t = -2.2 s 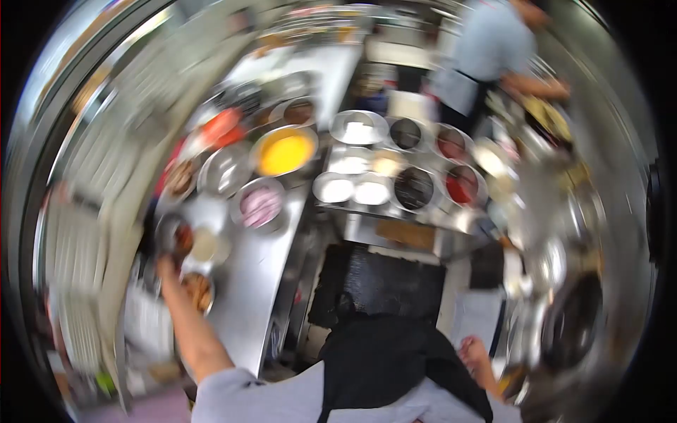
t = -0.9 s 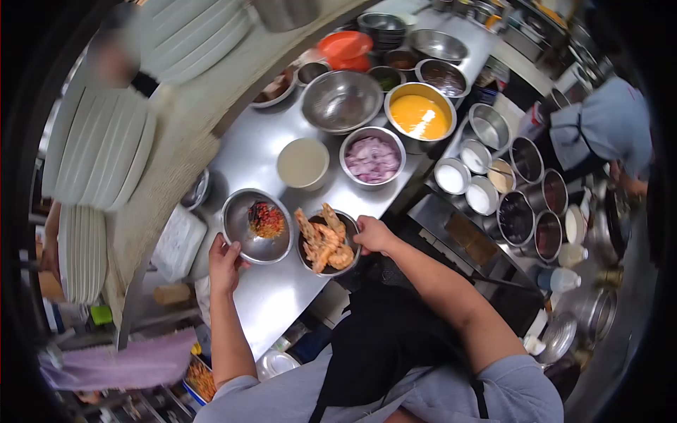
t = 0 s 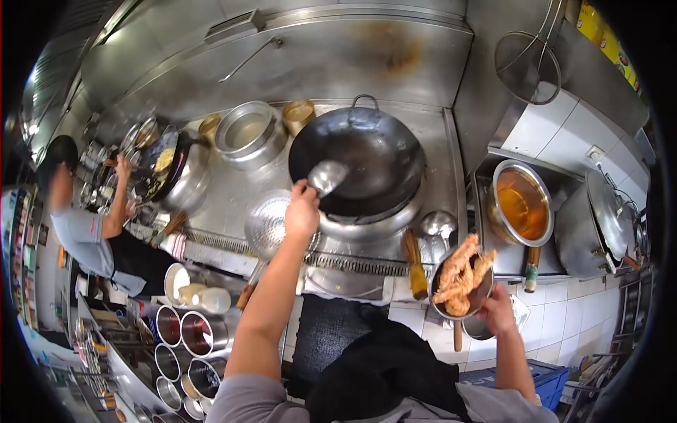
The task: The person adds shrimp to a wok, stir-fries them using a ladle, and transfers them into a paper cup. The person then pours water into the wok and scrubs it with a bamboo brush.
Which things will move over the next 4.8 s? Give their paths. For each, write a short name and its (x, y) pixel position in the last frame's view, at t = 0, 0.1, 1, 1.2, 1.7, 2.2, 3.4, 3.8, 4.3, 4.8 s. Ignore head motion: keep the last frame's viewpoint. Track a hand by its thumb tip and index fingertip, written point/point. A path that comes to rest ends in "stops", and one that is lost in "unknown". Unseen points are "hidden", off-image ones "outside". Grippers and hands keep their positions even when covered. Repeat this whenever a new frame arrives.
small steel bowl: (327, 178) (346, 179) (257, 258) (247, 370) outside outside hidden hidden hidden hidden
shallow steel bowl: (462, 286) (465, 283) (376, 168) (384, 134) (257, 417) outside hidden hidden hidden hidden
pile of fried shrimp: (461, 277) (467, 274) (344, 183) (344, 183) (344, 183) (344, 183) (344, 183) (344, 183) (344, 183) (353, 142)
black wok: (357, 161) (357, 161) (357, 161) (357, 161) (357, 161) (357, 161) (357, 161) (357, 161) (357, 161) (350, 195)
steel ladle with wooden handle: (444, 254) (444, 254) (444, 254) hidden hidden hidden (445, 270) (457, 267) (394, 244) (387, 212)
folded white cloth: (291, 281) (291, 281) (291, 281) (291, 281) (291, 281) (291, 281) (291, 281) (288, 275) (299, 247) (321, 278)
left hand: (312, 203)/(313, 198) (326, 192)/(330, 186) (257, 283)/(255, 289) (254, 386)/(253, 389) outside outside outside/(249, 417) (299, 285)/(279, 270) (286, 232)/(300, 234) (329, 267)/(330, 263)
right hand: (481, 298)/(480, 286) (483, 296)/(483, 285) (396, 182)/(401, 176) (395, 156)/(397, 153) (263, 410)/(259, 408) (288, 410)/(282, 407) (441, 313)/(444, 313) (454, 324)/(459, 323) (403, 313)/(407, 286) (406, 273)/(398, 235)

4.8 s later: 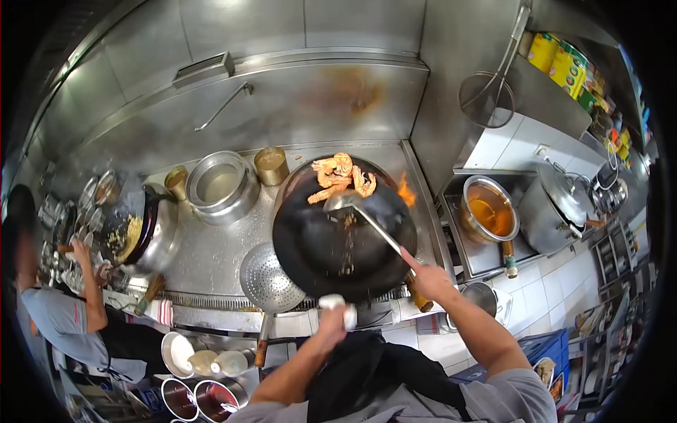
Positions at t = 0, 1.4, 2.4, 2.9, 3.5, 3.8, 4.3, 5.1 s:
pile of fried shrimp: (341, 178) (345, 235) (338, 222) (340, 219) (339, 189) (331, 194) (348, 217) (237, 340)
black wok: (344, 228) (345, 240) (346, 212) (343, 219) (338, 215) (337, 205) (359, 233) (264, 354)
steel ladle with wooden handle: (385, 236) (413, 281) (408, 252) (411, 259) (385, 236) (400, 208) (383, 254) (328, 316)
folded white cloth: (338, 311) (348, 307) (349, 270) (340, 275) (324, 278) (325, 255) (346, 291) (344, 418)
left hand: (345, 299)/(344, 294) (350, 292)/(354, 291) (353, 264)/(355, 264) (342, 268)/(346, 269) (327, 268)/(330, 268) (327, 244)/(333, 247) (353, 282)/(353, 284) (345, 414)/(339, 409)
right hand: (422, 282)/(407, 250) (474, 303)/(452, 282) (458, 278)/(435, 256) (461, 292)/(445, 267) (420, 282)/(408, 252) (421, 264)/(420, 226) (393, 268)/(391, 258) (402, 322)/(363, 310)

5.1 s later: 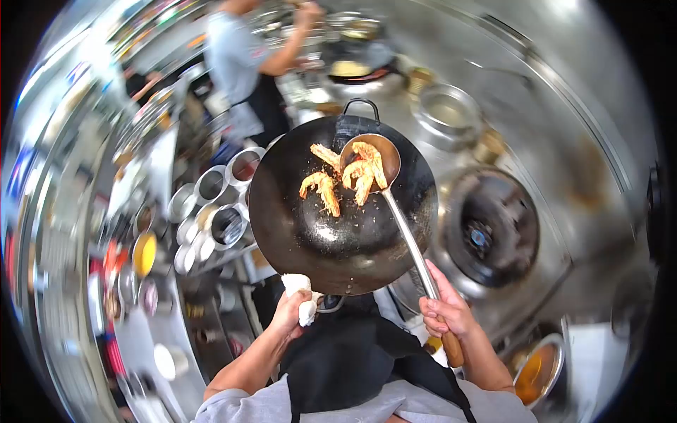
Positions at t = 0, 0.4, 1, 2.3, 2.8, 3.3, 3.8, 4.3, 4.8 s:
pile of fried shrimp: (344, 177) (177, 277) (165, 406) outside outside (191, 421) (182, 401) (153, 363) (153, 363)
black wok: (342, 204) (179, 303) outside outside outside outside (204, 422) outside outside
steel ladle with wooden handle: (407, 238) (225, 295) (145, 369) (179, 358) (170, 396) (186, 398) (157, 371) (155, 342) (160, 381)
folded white cloth: (300, 296) (229, 373) outside outside outside outside outside outside outside
left hand: (307, 294)/(310, 289) (232, 368)/(229, 365) outside outside outside (229, 420)/(228, 422) (244, 421)/(244, 420) outside outside
right hand: (429, 304)/(427, 265) (268, 327)/(254, 295) (152, 368)/(148, 359) (205, 337)/(183, 341) (194, 382)/(175, 380) (197, 392)/(187, 388) (167, 364)/(161, 360) (181, 330)/(160, 331) (180, 372)/(166, 368)

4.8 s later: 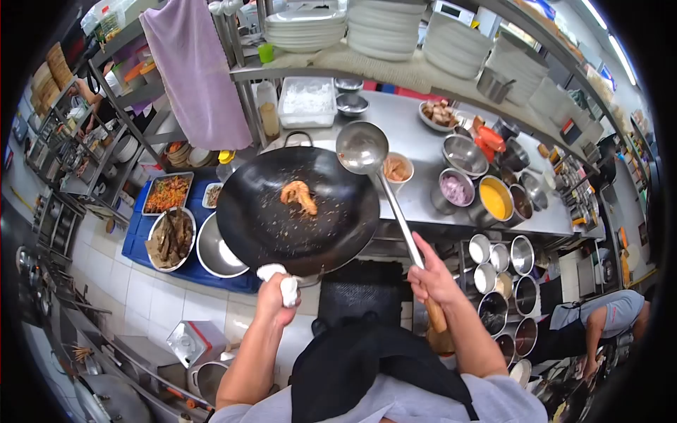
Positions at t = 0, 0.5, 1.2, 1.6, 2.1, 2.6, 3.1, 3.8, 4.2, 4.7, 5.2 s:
black wok: (297, 210) (315, 230) (309, 230) (314, 236) (311, 233) (298, 228) (298, 222) (281, 195) (288, 185) (294, 180) (306, 161)
steel ladle with wooden handle: (399, 217) (362, 259) (425, 191) (406, 186) (418, 209) (432, 207) (419, 215) (373, 238) (316, 213) (341, 201) (358, 186)
folded white cloth: (280, 282) (294, 301) (288, 307) (292, 310) (289, 306) (282, 300) (283, 292) (271, 266) (282, 264) (281, 255) (290, 232)
left hand: (290, 273)/(289, 273) (299, 295)/(298, 293) (295, 300)/(295, 299) (297, 303)/(299, 303) (296, 301)/(294, 299) (287, 295)/(285, 293) (287, 285)/(287, 283) (279, 262)/(276, 260) (288, 262)/(282, 254) (287, 255)/(280, 245) (297, 227)/(293, 226)
right hand: (411, 272)/(413, 237) (382, 289)/(378, 265) (423, 214)/(428, 198) (396, 207)/(407, 194) (414, 247)/(424, 224) (436, 245)/(442, 216) (417, 257)/(427, 229) (386, 290)/(390, 259) (345, 266)/(341, 231) (357, 252)/(361, 219) (389, 236)/(384, 206)

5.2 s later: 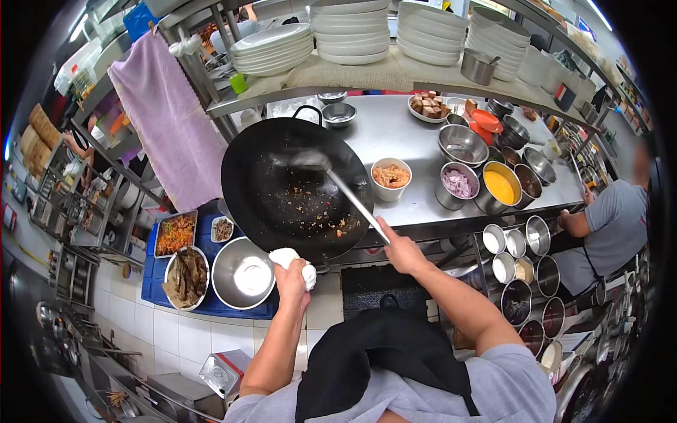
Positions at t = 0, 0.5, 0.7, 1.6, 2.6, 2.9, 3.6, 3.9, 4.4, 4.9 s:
black wok: (297, 190) (308, 167) (314, 158) (327, 148) (321, 148) (322, 155) (440, 189) (508, 285) outside outside
steel ladle with wooden handle: (357, 204) (376, 173) (413, 182) (402, 163) (459, 141) (456, 152) (466, 239) (493, 347) outside hidden
folded white cloth: (294, 265) (307, 243) (309, 231) (321, 217) (312, 211) (315, 221) (361, 234) (423, 286) outside outside
left hand: (301, 259)/(296, 259) (312, 233)/(309, 234) (313, 221)/(314, 224) (325, 207)/(326, 210) (317, 202)/(319, 206) (319, 212)/(320, 217) (368, 234)/(369, 236) (432, 293)/(431, 293) outside outside
right hand: (396, 249)/(386, 220) (430, 207)/(409, 180) (471, 196)/(447, 182) (457, 184)/(433, 167) (509, 148)/(486, 138) (511, 176)/(492, 155) (458, 314)/(466, 303) (438, 393)/(446, 391) outside outside

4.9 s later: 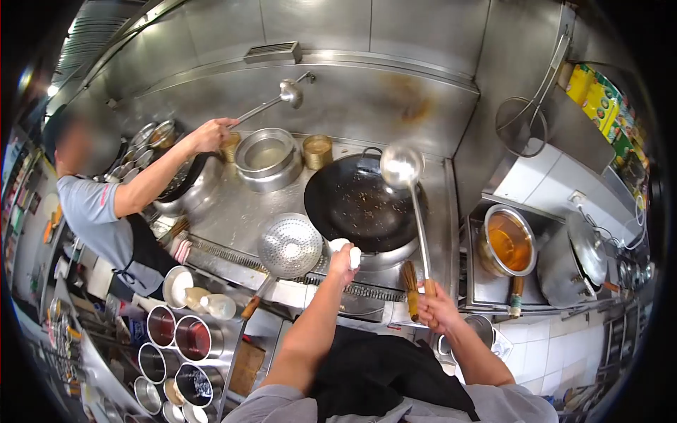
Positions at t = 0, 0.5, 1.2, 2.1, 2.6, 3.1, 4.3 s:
steel ladle with wooden handle: (419, 227) (416, 248) (325, 147) (263, 156) (307, 142) (413, 183) (272, 152)
folded white cloth: (346, 252) (303, 350) (267, 370) hidden hidden (266, 366) hidden
left hand: (351, 244)/(351, 245) (310, 347)/(312, 352) (272, 364)/(269, 364) unknown
right hand: (420, 299)/(419, 285) (413, 325)/(416, 314) (333, 165)/(333, 167) (263, 166)/(263, 165) (318, 151)/(318, 153) (423, 207)/(429, 197) (273, 173)/(274, 163)

